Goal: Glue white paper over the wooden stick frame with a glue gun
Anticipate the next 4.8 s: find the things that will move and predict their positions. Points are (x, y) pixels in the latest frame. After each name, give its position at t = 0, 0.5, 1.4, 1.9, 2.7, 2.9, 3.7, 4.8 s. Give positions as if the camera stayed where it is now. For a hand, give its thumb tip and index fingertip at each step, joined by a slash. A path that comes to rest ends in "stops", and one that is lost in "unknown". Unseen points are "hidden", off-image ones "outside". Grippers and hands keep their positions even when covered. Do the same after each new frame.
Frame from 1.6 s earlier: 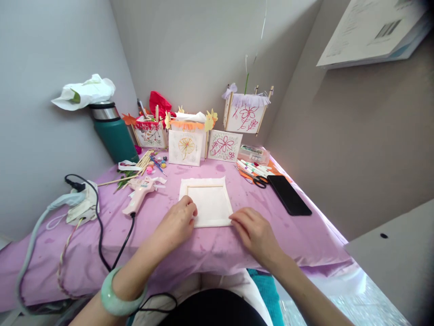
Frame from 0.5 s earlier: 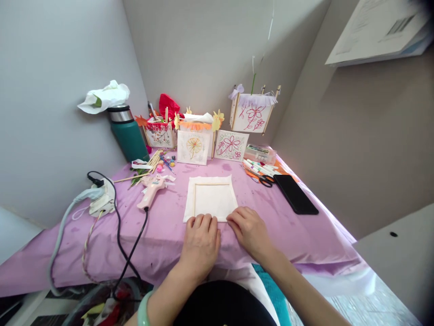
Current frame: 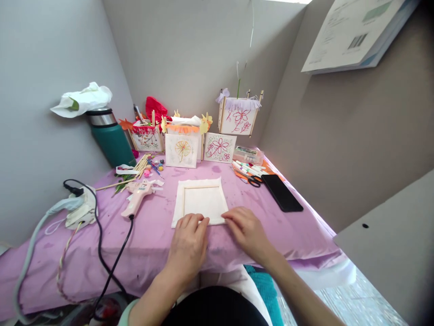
black-handled scissors: (250, 179) (250, 179) (265, 227) (262, 235) (254, 235) (252, 233) (248, 231) (254, 206)
left hand: (201, 231)/(209, 221) (207, 228)/(210, 226) (207, 227)/(212, 226) (212, 220)/(217, 219) (226, 217)/(228, 220) (225, 217)/(228, 220) (224, 216)/(228, 220) (213, 230)/(218, 235)
right hand: (230, 218)/(224, 217) (228, 205)/(225, 207) (274, 238)/(266, 227) (271, 243)/(260, 232) (267, 246)/(259, 240) (264, 244)/(258, 239) (256, 238)/(253, 237) (241, 228)/(231, 224)

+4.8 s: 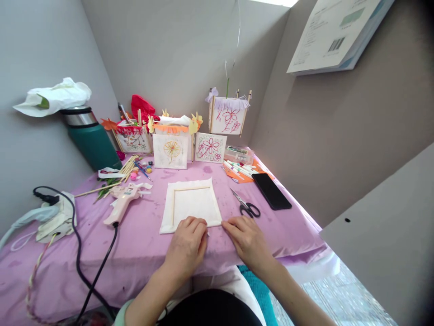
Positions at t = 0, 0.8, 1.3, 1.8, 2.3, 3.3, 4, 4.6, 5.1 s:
small white paper scrap: (208, 234) (186, 239) (124, 243) (124, 243) (124, 243) hidden hidden hidden hidden
left hand: (203, 233)/(208, 237) (180, 238)/(183, 242) (164, 243)/(169, 227) (195, 244)/(193, 228) (190, 246)/(189, 226) (191, 207)/(185, 192) (192, 196)/(186, 183) (192, 199)/(185, 185) (181, 187)/(181, 183)
right hand: (231, 229)/(221, 224) (231, 220)/(223, 213) (227, 227)/(218, 220) (210, 231)/(206, 226) (209, 239)/(204, 222) (200, 203)/(207, 187) (201, 193)/(209, 178) (202, 194)/(208, 181) (219, 179)/(217, 188)

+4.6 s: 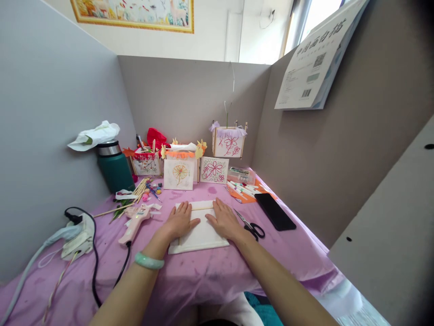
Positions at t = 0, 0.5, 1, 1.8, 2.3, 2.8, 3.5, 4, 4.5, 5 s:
white paper with wooden stick frame: (199, 225) (199, 225) (199, 224) (203, 211) (198, 226) stops
small white paper scrap: hidden hidden hidden hidden hidden hidden (142, 258) (118, 241) hidden hidden
left hand: (199, 219)/(191, 206) (188, 208)/(188, 203) (179, 206)/(182, 206) (174, 202)/(172, 198) (172, 230)/(172, 224) (174, 240)/(175, 233) (137, 254)/(144, 251) (112, 244)/(121, 240) (140, 252)/(141, 242) (174, 250)/(177, 253)
right hand: (207, 214)/(213, 202) (223, 199)/(221, 208) (217, 208)/(220, 212) (226, 197)/(225, 197) (223, 211)/(224, 210) (227, 227)/(229, 220) (230, 238)/(230, 237) (230, 239)/(229, 239) (234, 236)/(231, 238) (231, 246)/(227, 248)

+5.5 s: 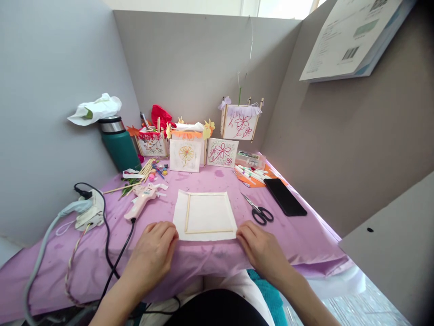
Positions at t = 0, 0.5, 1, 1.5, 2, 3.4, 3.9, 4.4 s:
left hand: (175, 235)/(178, 238) (182, 235)/(190, 228) (186, 207)/(189, 200) (194, 205)/(192, 197) (192, 204)/(194, 196) (212, 205)/(210, 192) (187, 245)/(194, 241) (186, 244)/(192, 246)
right hand: (241, 233)/(238, 237) (232, 245)/(230, 225) (226, 219)/(227, 202) (217, 212)/(221, 197) (228, 199)/(227, 190) (229, 198)/(227, 195) (242, 243)/(235, 239) (239, 236)/(236, 241)

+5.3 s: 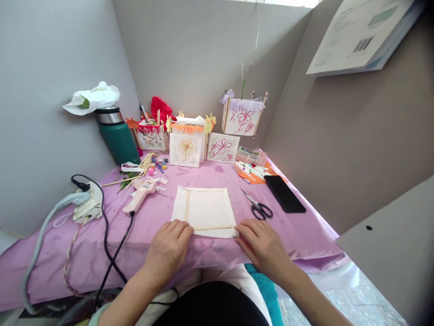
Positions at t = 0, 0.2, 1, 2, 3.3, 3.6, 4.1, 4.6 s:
left hand: (186, 234)/(192, 235) (186, 231)/(192, 233) (190, 232)/(193, 231) (192, 227)/(193, 231) (216, 245)/(224, 233) (219, 244)/(222, 229) (219, 245)/(223, 228) (206, 244)/(207, 221)
right hand: (241, 236)/(236, 231) (245, 235)/(236, 229) (241, 227)/(234, 229) (236, 226)/(235, 231) (232, 220)/(234, 224) (232, 217)/(234, 219) (227, 236)/(216, 225) (229, 237)/(217, 226)

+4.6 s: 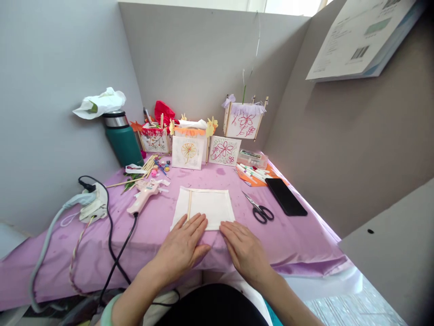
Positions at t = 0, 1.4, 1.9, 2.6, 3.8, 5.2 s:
black-handled scissors: (258, 209) (266, 241) (260, 242) (254, 234) (255, 209) (256, 205)
left hand: (207, 245)/(209, 223) (216, 237)/(222, 229) stops
right hand: (230, 239)/(218, 228) (277, 253)/(265, 236) (269, 253)/(258, 238) (264, 244)/(251, 234) (265, 215)/(257, 207) (234, 223)/(229, 222)

